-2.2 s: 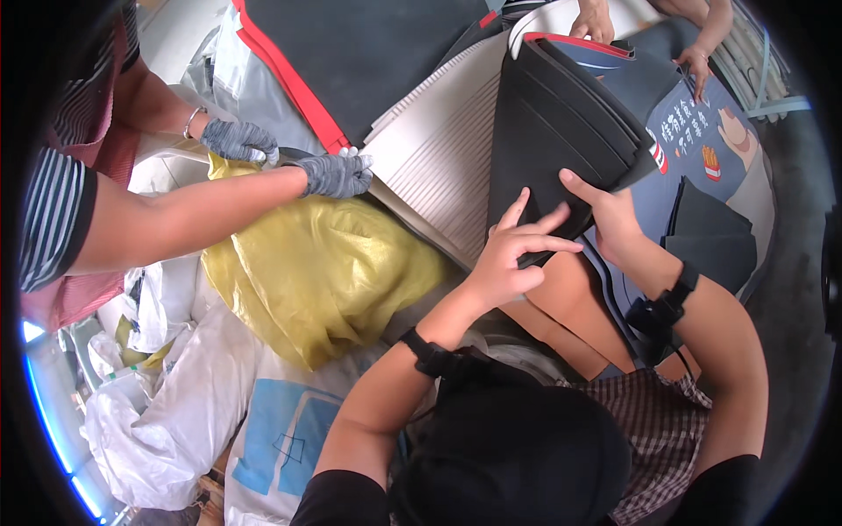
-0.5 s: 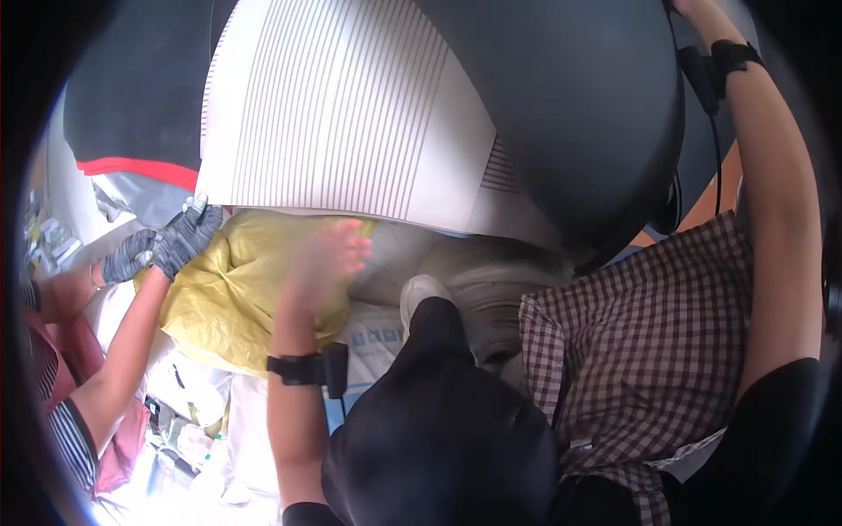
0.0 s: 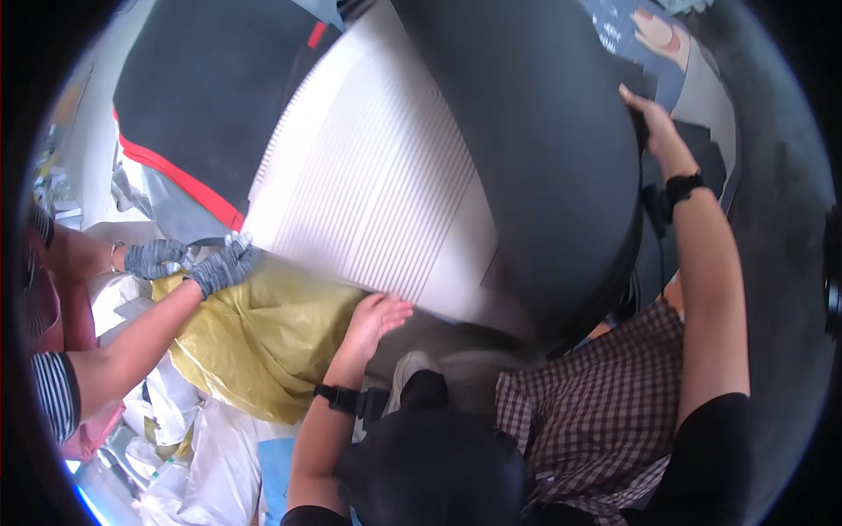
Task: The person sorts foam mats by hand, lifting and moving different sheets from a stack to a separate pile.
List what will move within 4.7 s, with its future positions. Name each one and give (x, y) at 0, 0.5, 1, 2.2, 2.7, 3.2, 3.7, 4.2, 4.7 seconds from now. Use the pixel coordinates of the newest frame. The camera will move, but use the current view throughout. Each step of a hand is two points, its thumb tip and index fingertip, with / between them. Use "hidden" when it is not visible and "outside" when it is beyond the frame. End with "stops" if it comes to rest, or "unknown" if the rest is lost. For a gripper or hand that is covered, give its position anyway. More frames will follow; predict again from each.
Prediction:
bunch of black-backed printed foam mats: (553, 164) (551, 150) (549, 148) (509, 146) (457, 109) (359, 124) (311, 158) (311, 166) (328, 153)
left hand: (395, 293)/(398, 294) (390, 300)/(391, 288) (345, 273)/(329, 260) (438, 30)/(429, 66) (468, 130)/(421, 81) (389, 118)/(340, 99) (293, 170)/(281, 181) (317, 178)/(298, 183) (350, 202)/(296, 166)
right hand: (620, 85)/(615, 94) (622, 87)/(618, 96) (620, 92)/(616, 100) (537, 190)/(547, 150) (512, 277)/(506, 253) (614, 370)/(619, 372) (751, 238)/(758, 230) (631, 450)/(640, 423) (581, 447)/(590, 419)

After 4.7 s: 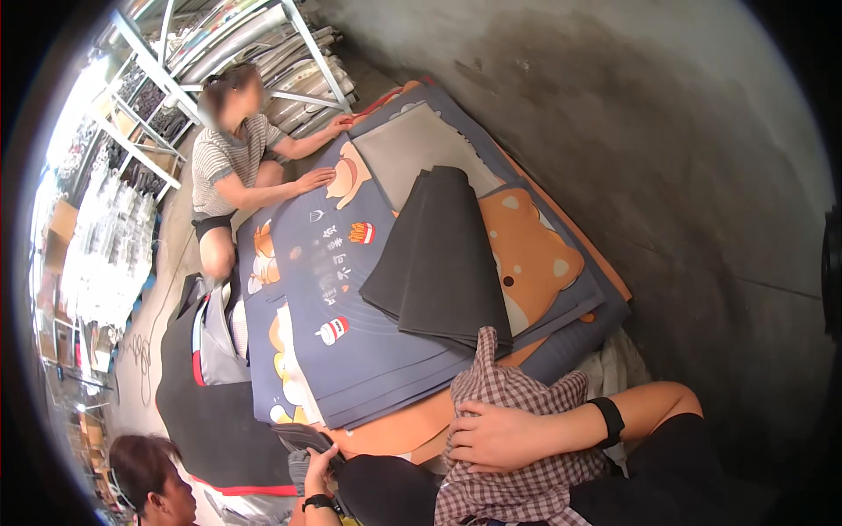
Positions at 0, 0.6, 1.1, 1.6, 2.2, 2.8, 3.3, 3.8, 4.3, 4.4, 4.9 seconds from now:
bunch of black-backed printed foam mats: (309, 434) (306, 448) (309, 440) (311, 431) (353, 414) (359, 413) (342, 411) (345, 415) (369, 428) (366, 430) (380, 427)
left hand: (335, 445)/(306, 449) (314, 455)/(319, 460) (326, 450)/(316, 457) (322, 424)/(325, 434) (292, 374)/(300, 385) (291, 375)/(296, 388) (291, 385)/(293, 389) (396, 428)/(413, 416) (400, 436)/(402, 430) (397, 437)/(399, 431) (389, 442)/(397, 436)
right hand: (474, 465)/(455, 450) (472, 465)/(460, 450) (479, 464)/(468, 450) (447, 434)/(436, 427) (537, 370)/(531, 366) (470, 392)/(468, 384) (460, 420)/(457, 412) (459, 395)/(462, 392) (455, 399)/(458, 397) (458, 400)/(459, 399) (472, 431)/(453, 433)

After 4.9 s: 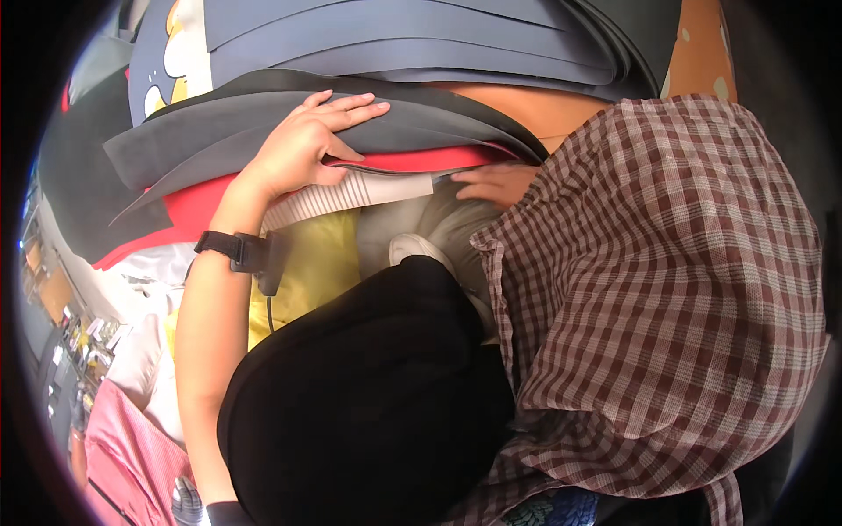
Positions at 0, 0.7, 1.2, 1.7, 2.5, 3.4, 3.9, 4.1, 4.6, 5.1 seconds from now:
bunch of black-backed printed foam mats: (329, 131) (352, 123) (343, 123) (271, 129) (254, 124) (225, 93) (288, 21) outside outside outside
beige foam mat with arch stripes: (362, 192) (362, 192) (362, 192) (362, 192) (362, 192) (362, 192) (257, 121) (261, 105) (256, 67) hidden
left hand: (337, 167)/(356, 156) (340, 165)/(361, 149) (343, 165)/(366, 149) (347, 175)/(361, 159) (304, 219)/(290, 212) (282, 146)/(222, 134) (304, 197)/(304, 200) (295, 206)/(295, 207) (307, 155)/(323, 159) unknown
right hand: (486, 192)/(457, 182) (460, 191)/(440, 178) (458, 188)/(442, 179) (359, 66)/(332, 29) (313, 141)/(231, 111) (201, 122)/(181, 64) (209, 87)/(229, 43) outside unknown

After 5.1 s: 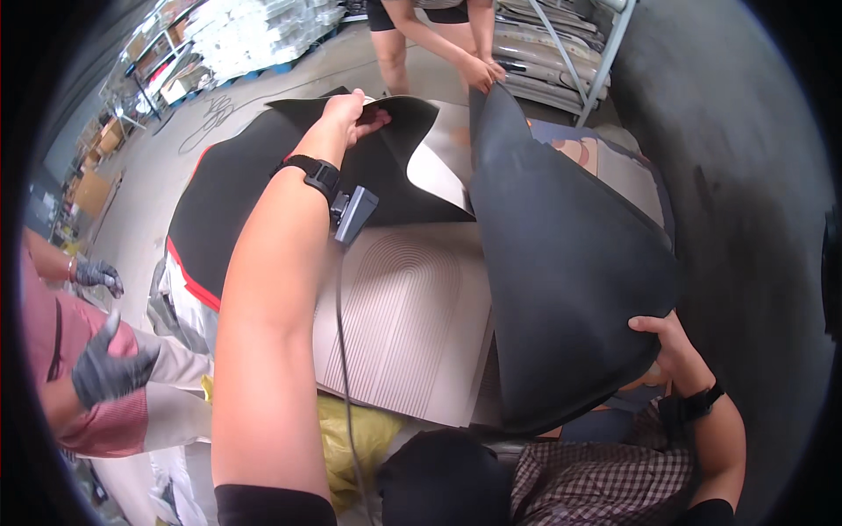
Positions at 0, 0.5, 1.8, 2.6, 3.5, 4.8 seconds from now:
bunch of black-backed printed foam mats: (572, 283) (558, 272) (581, 292) (472, 319) (478, 323) (447, 335)
beige foam mat with arch stripes: (395, 164) (397, 165) (428, 183) (528, 178) stops
left hand: (354, 88)/(366, 99) (342, 98)/(352, 104) (452, 150)/(448, 154) (315, 369)/(337, 365) (414, 358)/(400, 315) (319, 347)/(308, 357)
right hand: (633, 318)/(628, 289) (622, 328)/(614, 301) (645, 353)/(641, 336) (346, 412)/(334, 367) (633, 368)/(623, 372) (588, 311)/(578, 310)

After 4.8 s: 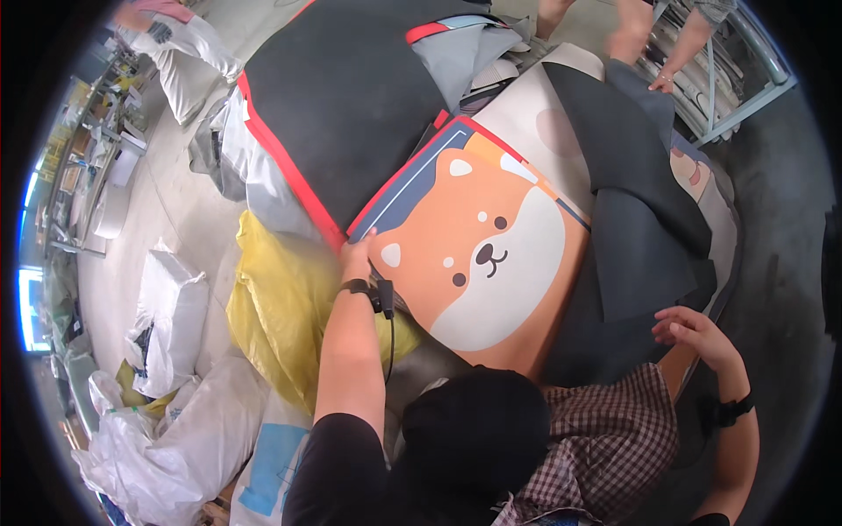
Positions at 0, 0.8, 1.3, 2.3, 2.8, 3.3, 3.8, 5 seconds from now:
bunch of black-backed printed foam mats: (507, 270) (605, 296) (623, 309) (616, 302) stops
beige foam mat with arch stripes: (473, 217) (473, 217) (492, 221) (509, 135) (555, 121) (536, 119) stops
left hand: (375, 226)/(357, 232) (573, 358)/(590, 342) (384, 247)/(365, 232) outside/(447, 6) (555, 172)/(584, 171) (508, 282)/(517, 256) (397, 242)/(368, 226) (444, 245)/(441, 223)
right hand: (672, 320)/(659, 313) (656, 327)/(661, 310) (678, 362)/(685, 354) (602, 344)/(602, 296) (601, 338)/(598, 297) (604, 340)/(601, 295) (609, 339)/(604, 294) (619, 335)/(609, 293)

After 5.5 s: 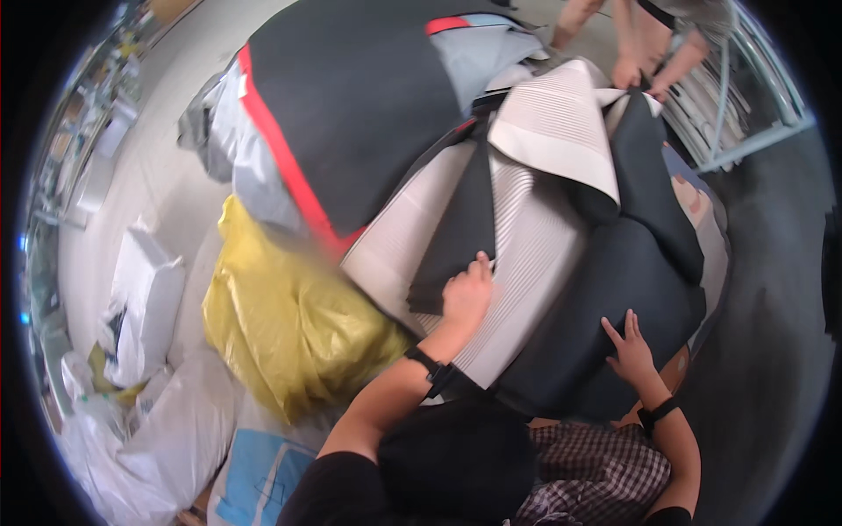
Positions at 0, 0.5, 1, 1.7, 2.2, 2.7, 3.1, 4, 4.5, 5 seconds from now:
beige foam mat with arch stripes: (500, 256) (517, 233) (517, 233) (517, 233) (526, 236) (488, 225) (488, 225) (479, 173) (488, 179) (468, 181)
left hand: (478, 277)/(478, 251) (409, 267)/(406, 234) (441, 269)/(442, 243) (441, 269)/(442, 243) (474, 305)/(482, 291) (403, 267)/(383, 241) (446, 273)/(445, 257) (462, 288)/(449, 263) (457, 239)/(457, 230) (462, 224)/(467, 242)
right hand: (611, 357)/(606, 316) (607, 358)/(601, 319) (602, 357)/(597, 318) (600, 358)/(598, 318) (605, 358)/(603, 317) (606, 358)/(603, 317) (604, 356)/(602, 317) (599, 354)/(596, 317) (601, 358)/(600, 320) (597, 340)/(604, 312)

